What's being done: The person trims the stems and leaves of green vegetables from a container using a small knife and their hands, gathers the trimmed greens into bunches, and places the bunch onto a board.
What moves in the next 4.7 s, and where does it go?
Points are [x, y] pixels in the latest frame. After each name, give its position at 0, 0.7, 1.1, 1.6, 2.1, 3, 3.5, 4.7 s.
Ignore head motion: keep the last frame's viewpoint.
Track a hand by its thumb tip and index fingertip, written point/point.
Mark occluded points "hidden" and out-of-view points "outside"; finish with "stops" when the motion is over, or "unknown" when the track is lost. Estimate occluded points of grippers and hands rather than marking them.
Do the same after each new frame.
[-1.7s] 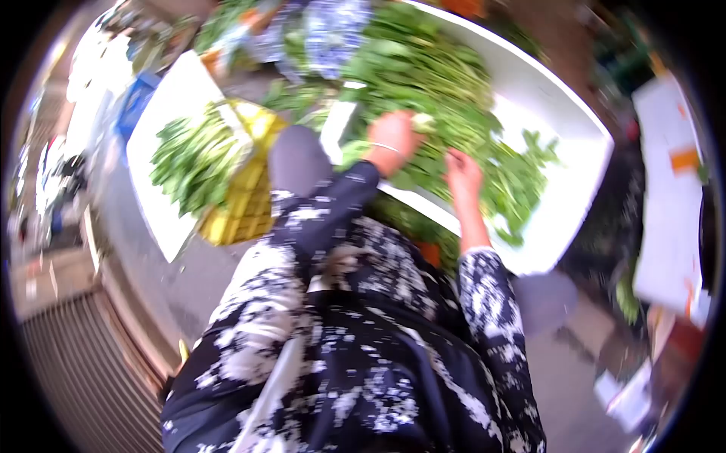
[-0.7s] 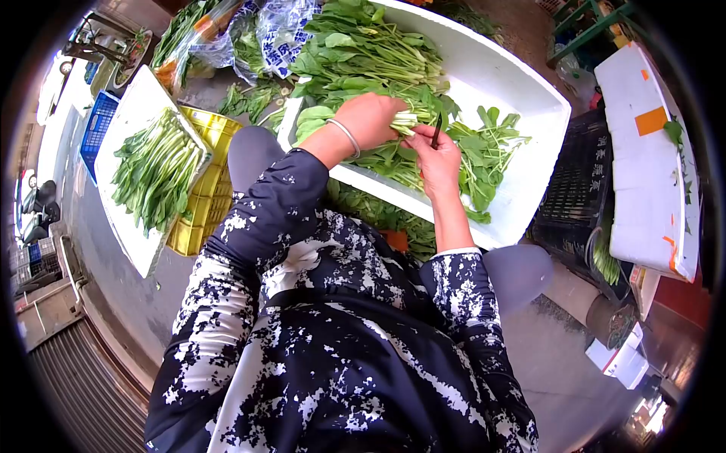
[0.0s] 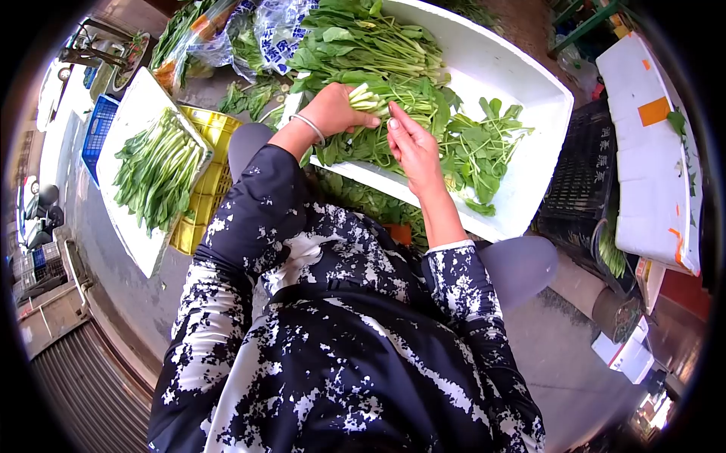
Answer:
small knife with dark blade and red handle: [391, 117] [447, 112] [463, 129] [483, 152] [450, 156] hidden hidden hidden
bunch of leafy greens: [340, 116] [330, 115] [331, 114] [283, 115] [369, 157] [366, 161] [297, 143] [302, 153]
left hand: [378, 123]/[370, 113] [369, 119]/[361, 112] [365, 121]/[357, 113] [308, 100]/[312, 88] [407, 167]/[404, 152] [395, 170]/[394, 161] [311, 126]/[309, 112] [329, 134]/[321, 121]
right hand: [390, 122]/[390, 107] [438, 110]/[442, 104] [407, 113]/[408, 123] [462, 147]/[463, 142] [428, 159]/[424, 147] [435, 161]/[433, 146] [429, 140]/[438, 146] [426, 142]/[429, 146]

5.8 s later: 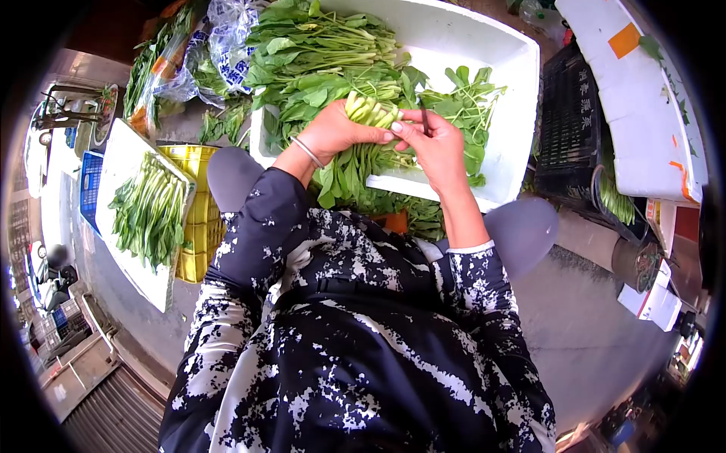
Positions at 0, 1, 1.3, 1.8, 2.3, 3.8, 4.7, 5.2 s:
small knife with dark blade and red handle: hidden hidden hidden [423, 103] [432, 98] hidden hidden [405, 73]
bunch of leafy greens: [355, 143] [261, 158] [256, 175] [261, 167] [260, 159] [374, 135] [316, 105] [328, 153]
left hand: [388, 135]/[393, 114] [206, 129]/[219, 107] [224, 137]/[233, 126] [266, 129]/[267, 124] [280, 131]/[278, 125] [414, 141]/[405, 121] [341, 91]/[332, 80] [345, 136]/[343, 121]
right hand: [400, 120]/[399, 112] [420, 111]/[419, 109] [389, 90]/[393, 100] [399, 105]/[401, 109] [404, 109]/[406, 105] [459, 132]/[465, 123] [434, 124]/[440, 124] [389, 74]/[386, 78]

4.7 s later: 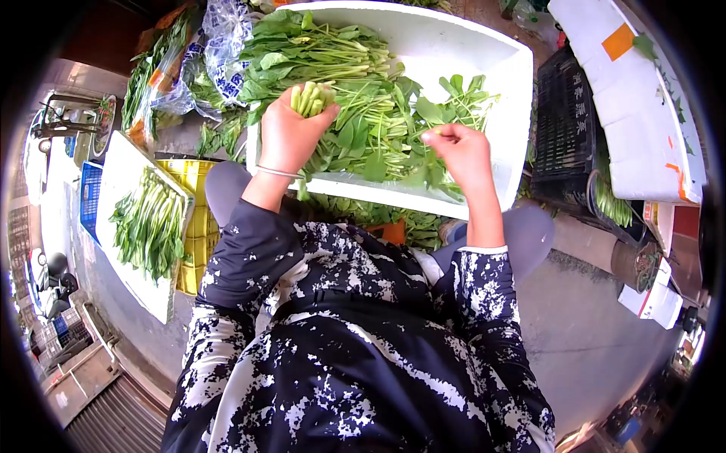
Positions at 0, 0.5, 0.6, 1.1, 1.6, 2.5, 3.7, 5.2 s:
small knife with dark blade and red handle: hidden [397, 87] [401, 89] [419, 104] [418, 189] [433, 158] hidden [428, 182]
bunch of leafy greens: [309, 122] [322, 170] [316, 170] [307, 161] [358, 170] [372, 172] [317, 185] [352, 177]
left hand: [333, 108]/[323, 97] [337, 154]/[336, 138] [328, 150]/[328, 134] [330, 152]/[328, 136] [380, 165]/[375, 151] [396, 164]/[397, 149] [319, 159]/[328, 141] [372, 169]/[375, 143]
right hand: [426, 138]/[432, 137] [381, 88]/[378, 92] [388, 93]/[390, 98] [392, 106]/[394, 104] [413, 148]/[393, 143] [407, 158]/[408, 150] [390, 97]/[389, 100] [424, 145]/[404, 124]

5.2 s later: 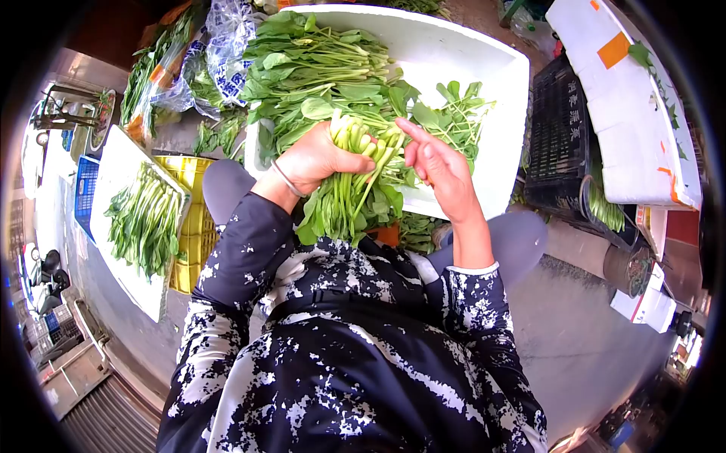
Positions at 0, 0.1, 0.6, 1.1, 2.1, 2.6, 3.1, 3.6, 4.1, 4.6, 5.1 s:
small knife with dark blade and red handle: [427, 181] [427, 179] [428, 167] [477, 164] [517, 151] [479, 131] [446, 116] [431, 124] [416, 131] [352, 106] [235, 80]
bunch of leafy greens: [352, 176] [359, 176] [375, 186] [402, 166] [353, 153] [381, 139] [376, 167] [369, 166] [382, 179] [386, 182] [231, 115]
left hand: [372, 168]/[375, 143] [378, 170]/[382, 145] [393, 191]/[402, 165] [424, 168]/[425, 152] [378, 137]/[376, 114] [415, 139]/[412, 113] [403, 151]/[409, 123] [398, 148]/[402, 123] [411, 167]/[422, 140] [410, 168]/[423, 143] [285, 101]/[238, 71]
right hand: [424, 145]/[404, 125] [416, 158]/[409, 127] [428, 178]/[419, 154] [454, 157]/[448, 149] [489, 154]/[491, 143] [444, 149]/[443, 136] [423, 135]/[411, 123] [458, 131]/[477, 109] [382, 139]/[395, 110] [406, 125]/[408, 113] [205, 88]/[205, 68]

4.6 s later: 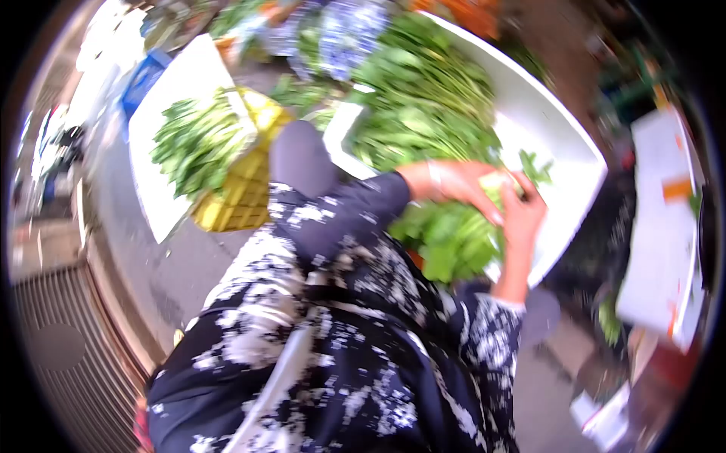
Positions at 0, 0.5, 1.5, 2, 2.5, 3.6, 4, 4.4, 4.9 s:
small knife with dark blade and red handle: [492, 153] [442, 79] [495, 175] [496, 178] [496, 182] [520, 236] [534, 245] [544, 265] [539, 218]
bunch of leafy greens: [465, 221] [394, 99] [209, 125] [184, 112] stops
bunch of leafy greens: hidden hidden hidden hidden [446, 157] [480, 212] [480, 225] [494, 231] [480, 213]
left hand: [499, 222]/[511, 204] [444, 116]/[414, 61] [200, 98]/[202, 77] [339, 81]/[352, 59] [464, 176]/[475, 161] [505, 216]/[500, 215] [509, 226]/[507, 222] [524, 226]/[517, 227] [496, 220]/[498, 216]
right hand: [503, 181]/[507, 172] [387, 58]/[397, 39] [468, 169]/[473, 166] [475, 168]/[479, 165] [473, 177]/[478, 173] [533, 223]/[518, 207] [519, 227]/[514, 220] [533, 242]/[528, 238] [525, 198]/[515, 194]

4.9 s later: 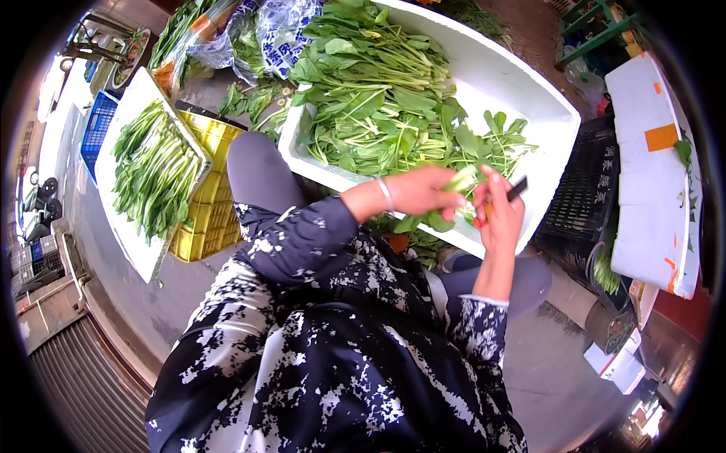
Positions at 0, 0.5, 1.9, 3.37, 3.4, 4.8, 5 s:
small knife with dark blade and red handle: [512, 194] [388, 129] hidden [404, 119] [404, 120] [422, 130] [425, 133]
bunch of leafy greens: [445, 198] [295, 158] [349, 167] [311, 150] [310, 152] [286, 139] [301, 140]
left hand: [463, 205]/[466, 197] [320, 144]/[323, 132] [373, 161]/[373, 163] [335, 127]/[334, 122] [335, 126]/[333, 122] [320, 112]/[312, 107] [334, 120]/[332, 114]
right hand: [492, 175]/[482, 171] [374, 137]/[381, 133] [384, 131]/[397, 140] [390, 118]/[400, 122] [389, 119]/[398, 122] [413, 132]/[416, 132] [407, 136]/[412, 134]

